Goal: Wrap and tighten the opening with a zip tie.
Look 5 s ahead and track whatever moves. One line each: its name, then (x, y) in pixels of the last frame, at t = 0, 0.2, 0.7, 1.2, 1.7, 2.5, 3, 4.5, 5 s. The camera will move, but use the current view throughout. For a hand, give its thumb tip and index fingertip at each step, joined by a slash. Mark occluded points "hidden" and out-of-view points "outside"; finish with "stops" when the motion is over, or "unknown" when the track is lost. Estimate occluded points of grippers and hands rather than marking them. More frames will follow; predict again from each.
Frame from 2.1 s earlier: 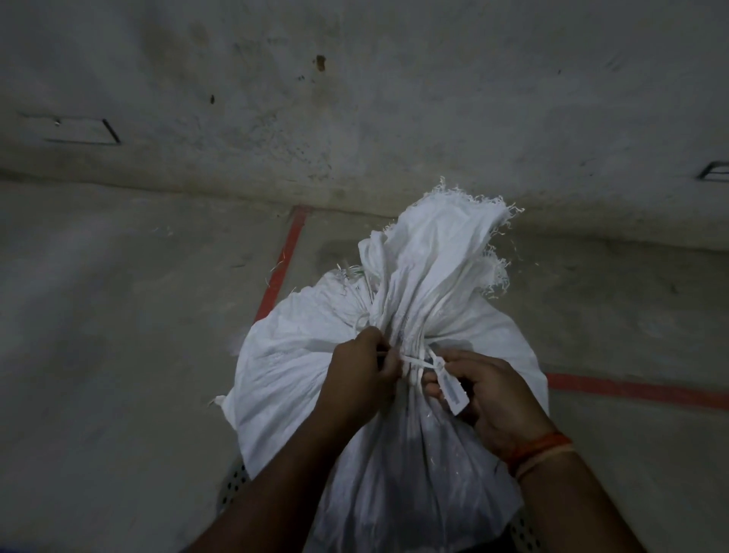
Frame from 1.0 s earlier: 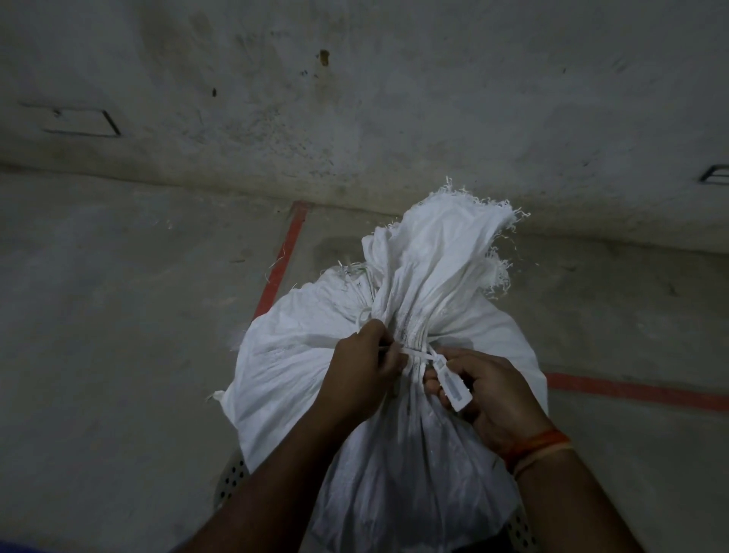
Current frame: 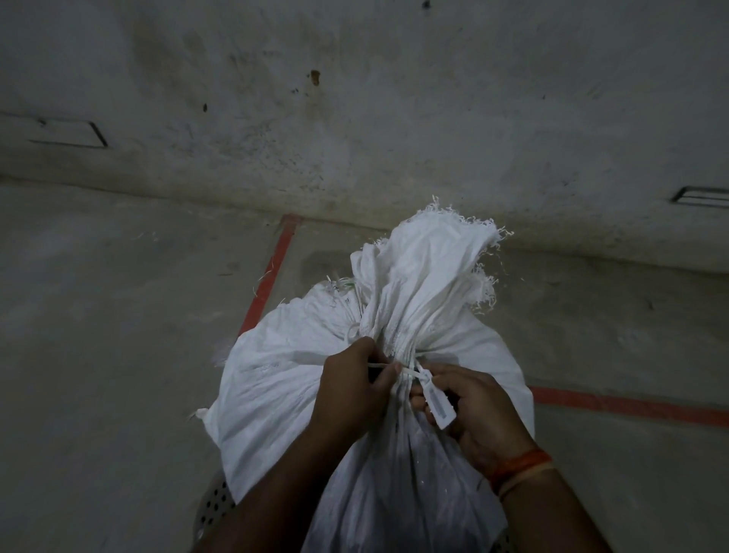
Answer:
white woven sack: (385, 405) (384, 406) (385, 407) (384, 406) (382, 408) (381, 408) (381, 408) (370, 399) (367, 404)
white zip tie with tag: (423, 375) (422, 376) (422, 376) (416, 371) (407, 372) (407, 374) (383, 374) (375, 357) (372, 357)
left hand: (397, 358)/(382, 368) (398, 358)/(382, 369) (397, 361)/(384, 367) (397, 361)/(386, 369) (398, 370)/(397, 372) (419, 378)/(371, 340) (367, 369)/(362, 375) (362, 351)/(372, 336) (355, 357)/(371, 340)
right hand: (427, 382)/(413, 367) (427, 382)/(414, 367) (428, 382)/(415, 371) (423, 373)/(408, 373) (406, 372)/(404, 369) (422, 379)/(428, 374) (420, 406)/(404, 392) (388, 376)/(391, 382) (369, 370)/(383, 375)

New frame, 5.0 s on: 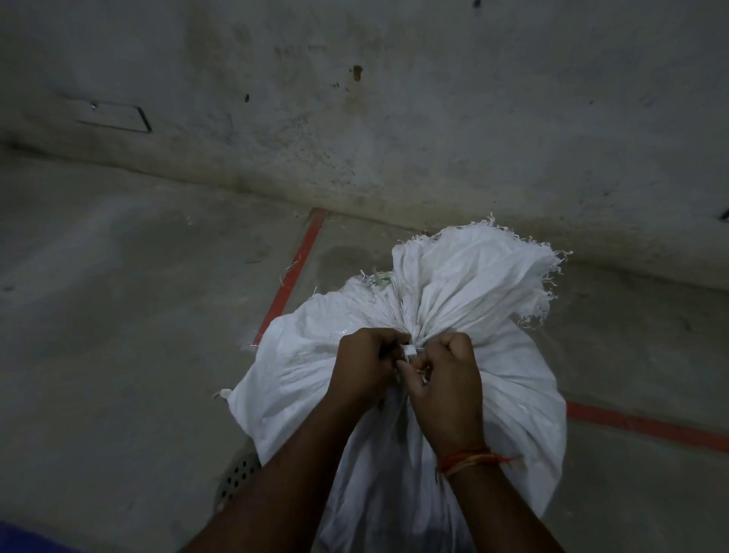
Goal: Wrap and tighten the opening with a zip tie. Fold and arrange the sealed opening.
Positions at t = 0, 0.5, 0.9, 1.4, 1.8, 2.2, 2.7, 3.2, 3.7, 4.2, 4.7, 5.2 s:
white woven sack: (399, 397) (402, 391) (400, 391) (400, 391) (402, 396) (401, 397) (418, 372) (436, 355) (462, 389) (443, 420) (450, 424) (436, 405)
white zip tie with tag: (409, 351) (410, 348) (407, 348) (409, 351) (412, 354) (410, 356) (417, 376) stops
left hand: (389, 350)/(406, 335) (393, 346)/(407, 337) (389, 351)/(401, 345) (390, 350)/(401, 347) (394, 358)/(405, 353) (396, 357)/(405, 354) (462, 289)/(422, 271) (525, 197)/(508, 173) (560, 112)/(559, 117) (537, 120)/(535, 154) (571, 98)/(461, 128) (528, 290)/(519, 101)
right hand: (403, 364)/(417, 370) (412, 365)/(418, 373) (407, 364)/(409, 366) (405, 368)/(404, 336) (398, 364)/(417, 359) (397, 366)/(416, 361) (470, 302)/(486, 307) (523, 158)/(501, 159) (583, 99)/(521, 131) (566, 104)/(498, 155) (526, 158)/(515, 163) (523, 168)/(515, 184)

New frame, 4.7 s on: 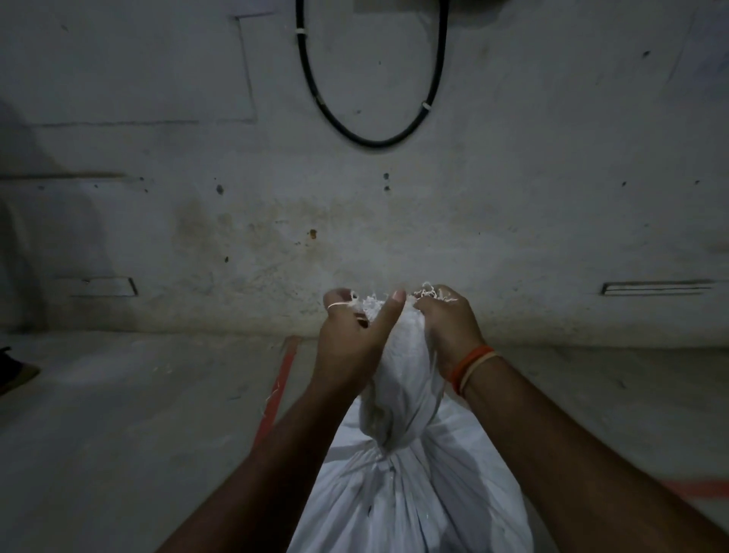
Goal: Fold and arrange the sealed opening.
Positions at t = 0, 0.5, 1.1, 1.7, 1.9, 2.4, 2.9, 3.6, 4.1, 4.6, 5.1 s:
white woven sack: (401, 465) (397, 464) (400, 460) (395, 474) (400, 479) (393, 477) (392, 482) (397, 489) (391, 490) (389, 485) (385, 485)
left hand: (402, 291)/(372, 296) (414, 370)/(387, 291) (418, 344)/(402, 336) (417, 336)/(399, 340) (406, 340)/(371, 322) (415, 410)/(382, 342) (386, 369)/(381, 368) (368, 366)/(350, 364) (385, 409)/(382, 392) (374, 390)/(357, 429) (385, 400)/(359, 378)
right hand: (410, 302)/(406, 304) (412, 305)/(411, 314) (433, 281)/(421, 295) (422, 344)/(412, 339) (423, 341)/(407, 349) (417, 338)/(410, 373) (427, 371)/(433, 345) (429, 376)/(429, 408) (423, 377)/(426, 412) (405, 402)/(417, 380) (393, 424)/(400, 409)

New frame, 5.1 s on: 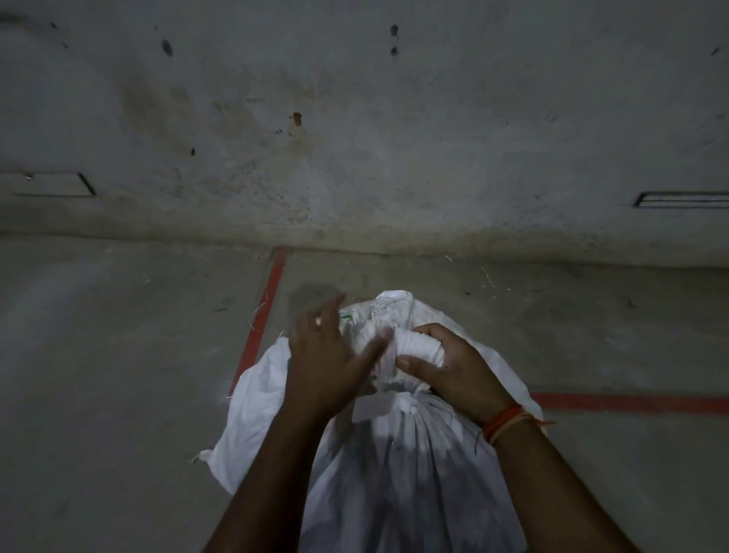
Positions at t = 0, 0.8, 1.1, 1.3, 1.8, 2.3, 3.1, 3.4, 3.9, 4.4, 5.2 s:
white woven sack: (385, 431) (387, 437) (390, 447) (394, 442) (389, 429) (387, 369) hidden hidden hidden hidden outside
white zip tie with tag: (401, 402) (401, 402) (401, 402) (401, 402) (401, 402) (408, 283) hidden hidden hidden hidden outside
left hand: (389, 332)/(354, 301) (372, 386)/(377, 359) (371, 483)/(367, 363) (355, 486)/(362, 365) (362, 411)/(369, 349) (360, 315)/(374, 311) unknown
right hand: (397, 359)/(405, 339) (411, 372)/(401, 339) (433, 501)/(419, 369) (412, 457)/(414, 359) (415, 405)/(413, 346) (447, 323)/(434, 287) unknown

